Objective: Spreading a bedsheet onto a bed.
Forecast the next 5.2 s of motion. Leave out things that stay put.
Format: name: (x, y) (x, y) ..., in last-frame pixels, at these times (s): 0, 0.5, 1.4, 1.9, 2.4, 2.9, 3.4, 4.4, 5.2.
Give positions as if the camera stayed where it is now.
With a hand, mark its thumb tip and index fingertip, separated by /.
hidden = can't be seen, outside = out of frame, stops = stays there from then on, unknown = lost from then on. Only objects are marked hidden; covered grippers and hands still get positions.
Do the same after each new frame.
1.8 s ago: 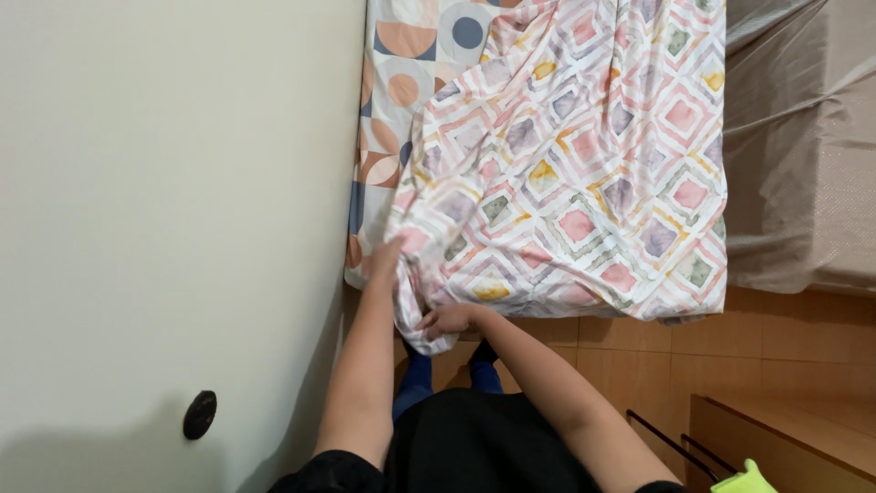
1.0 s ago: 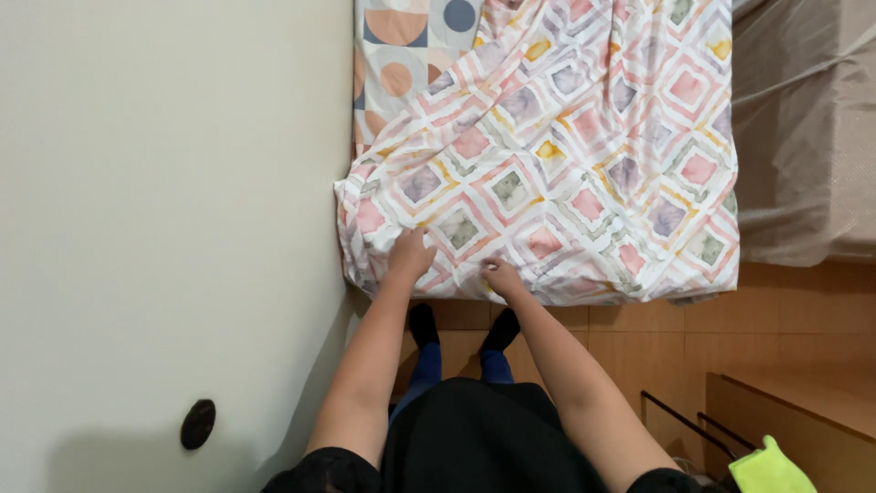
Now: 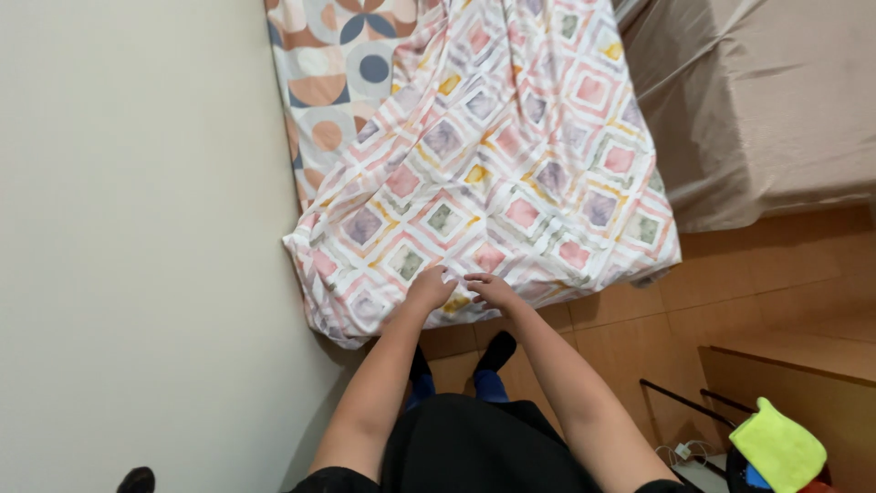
left hand: (456, 281)/(444, 269) (465, 233)/(462, 205) (563, 78)/(559, 51) (670, 37)/(652, 19) outside outside outside outside outside
right hand: (467, 286)/(464, 280) (490, 247)/(482, 237) (594, 112)/(578, 108) (696, 65)/(678, 51) (799, 30)/(766, 20) outside outside outside outside

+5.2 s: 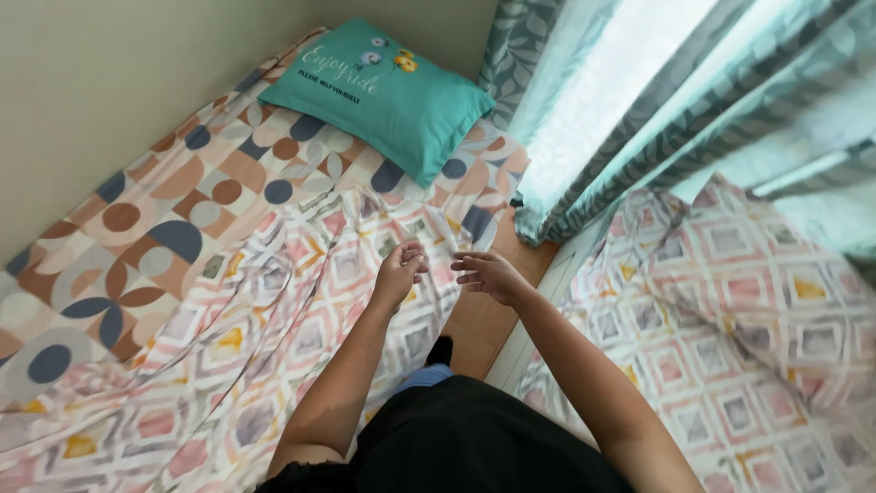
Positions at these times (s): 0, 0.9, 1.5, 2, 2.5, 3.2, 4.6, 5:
white bedsheet with pastel diamond pattern: (233, 377) (233, 377) (233, 377) (315, 304) (319, 303) (325, 282) (349, 277) (342, 268)
left hand: (420, 258)/(419, 245) (454, 171)/(441, 170) (480, 189)/(470, 191) (488, 199)/(478, 204) (480, 181)/(466, 186) (514, 167)/(505, 170) (538, 192)/(530, 193) (478, 162)/(473, 166)
right hand: (466, 259)/(455, 256) (476, 174)/(468, 177) (475, 192)/(465, 193) (462, 196)/(461, 200) (460, 186)/(460, 189) (442, 161)/(442, 190) (414, 51)/(413, 61) (426, 84)/(422, 87)

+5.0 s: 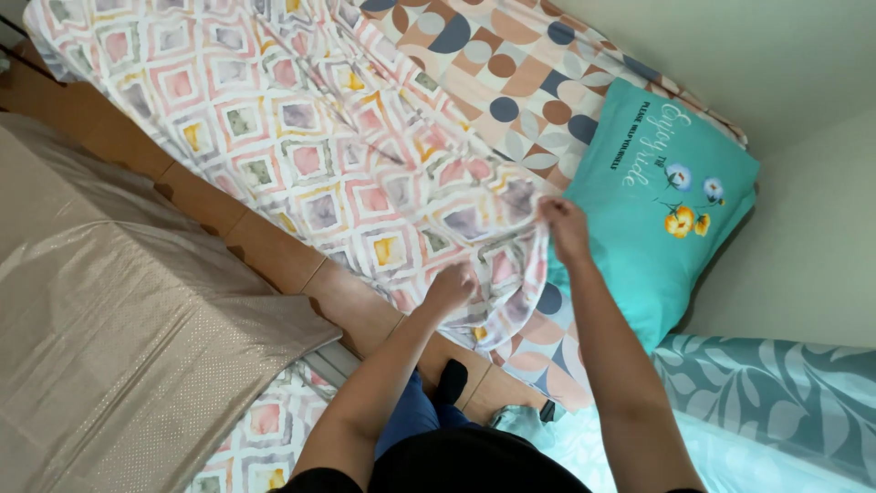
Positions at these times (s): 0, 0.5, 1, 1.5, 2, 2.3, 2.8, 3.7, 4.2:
white bedsheet with pastel diamond pattern: (301, 137) (278, 124) (278, 103) (278, 83) (268, 90) (259, 99) (262, 95) (286, 83) (322, 64)
left hand: (474, 282)/(473, 279) (498, 249)/(497, 238) (497, 307)/(496, 302) (492, 175)/(493, 176) (512, 194)/(508, 183) (517, 225)/(521, 214) (492, 135)/(486, 140) (543, 192)/(555, 188) (531, 127)/(525, 134)
right hand: (545, 202)/(542, 199) (521, 210)/(508, 214) (528, 174)/(520, 173) (564, 183)/(567, 177) (542, 168)/(522, 186) (502, 170)/(496, 185) (593, 126)/(580, 123) (529, 171)/(527, 182) (645, 93)/(646, 95)

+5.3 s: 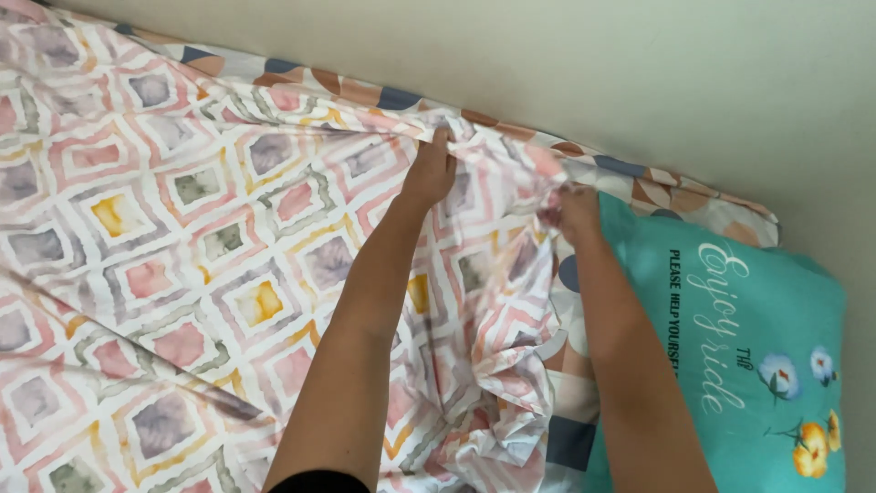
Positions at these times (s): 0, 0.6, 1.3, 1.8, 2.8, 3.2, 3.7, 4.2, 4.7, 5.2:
white bedsheet with pastel diamond pattern: (239, 281) (273, 267) (269, 263) (269, 263) (269, 263) (269, 263) (196, 374) (196, 405) (61, 404) (61, 404)
left hand: (452, 158)/(452, 138) (464, 204)/(456, 169) (471, 202)/(467, 175) (474, 216)/(468, 189) (446, 477)/(445, 443) outside outside outside outside outside
right hand: (557, 189)/(563, 189) (613, 143)/(618, 140) (517, 207)/(550, 185) (464, 294)/(477, 268) (534, 484)/(578, 470) outside outside outside outside outside

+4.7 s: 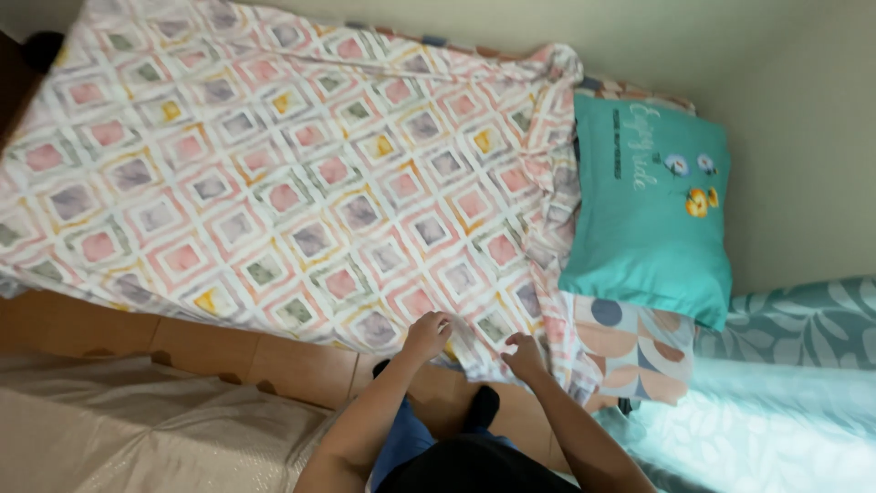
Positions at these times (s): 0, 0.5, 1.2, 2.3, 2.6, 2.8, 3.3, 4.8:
left hand: (452, 327)/(450, 318) (390, 292)/(394, 278) (322, 254)/(324, 233) (237, 212)/(244, 190) (216, 210)/(226, 188) (204, 202)/(215, 181) (180, 198)/(194, 182) (428, 287)/(442, 276)
right hand: (501, 354)/(509, 343) (436, 322)/(443, 312) (411, 276)/(415, 261) (332, 255)/(362, 219) (316, 243)/(346, 206) (303, 234)/(333, 198) (238, 241)/(275, 210) (480, 340)/(501, 333)

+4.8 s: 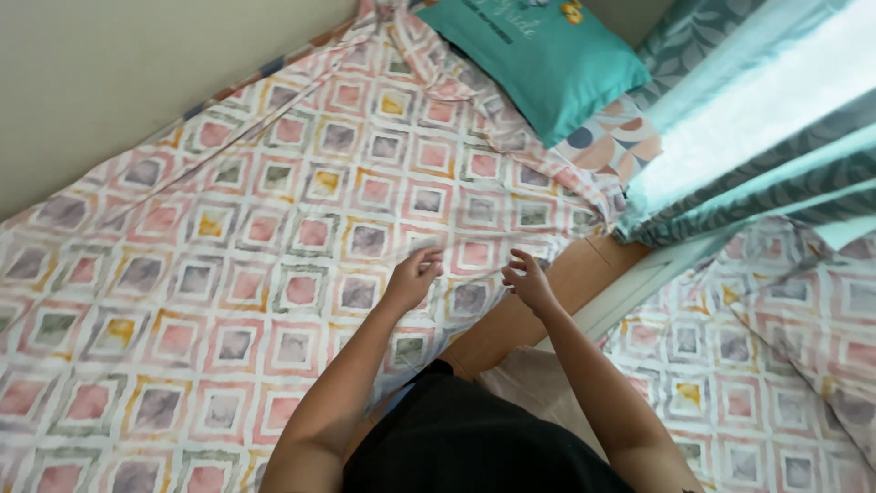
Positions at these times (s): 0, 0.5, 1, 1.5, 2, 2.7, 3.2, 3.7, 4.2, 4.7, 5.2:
white bedsheet with pastel diamond pattern: (260, 260) (260, 260) (319, 194) (338, 179) (379, 176) (371, 211) (349, 232) (342, 237) (344, 271) (345, 296) (334, 293)
left hand: (439, 266)/(440, 249) (501, 203)/(501, 197) (524, 189)/(521, 187) (535, 189)/(531, 190) (562, 183)/(563, 189) (501, 210)/(501, 209) (447, 255)/(444, 258) (470, 273)/(451, 271) (490, 299)/(480, 302) (485, 307)/(481, 313) (493, 330)/(481, 342)
right hand: (504, 269)/(511, 251) (545, 200)/(548, 193) (556, 181)/(558, 174) (580, 185)/(579, 179) (601, 213)/(603, 211) (592, 289)/(591, 289) (583, 292)/(584, 288) (581, 248)/(585, 242) (571, 260)/(571, 252) (570, 245)/(571, 253) (588, 256)/(592, 240)

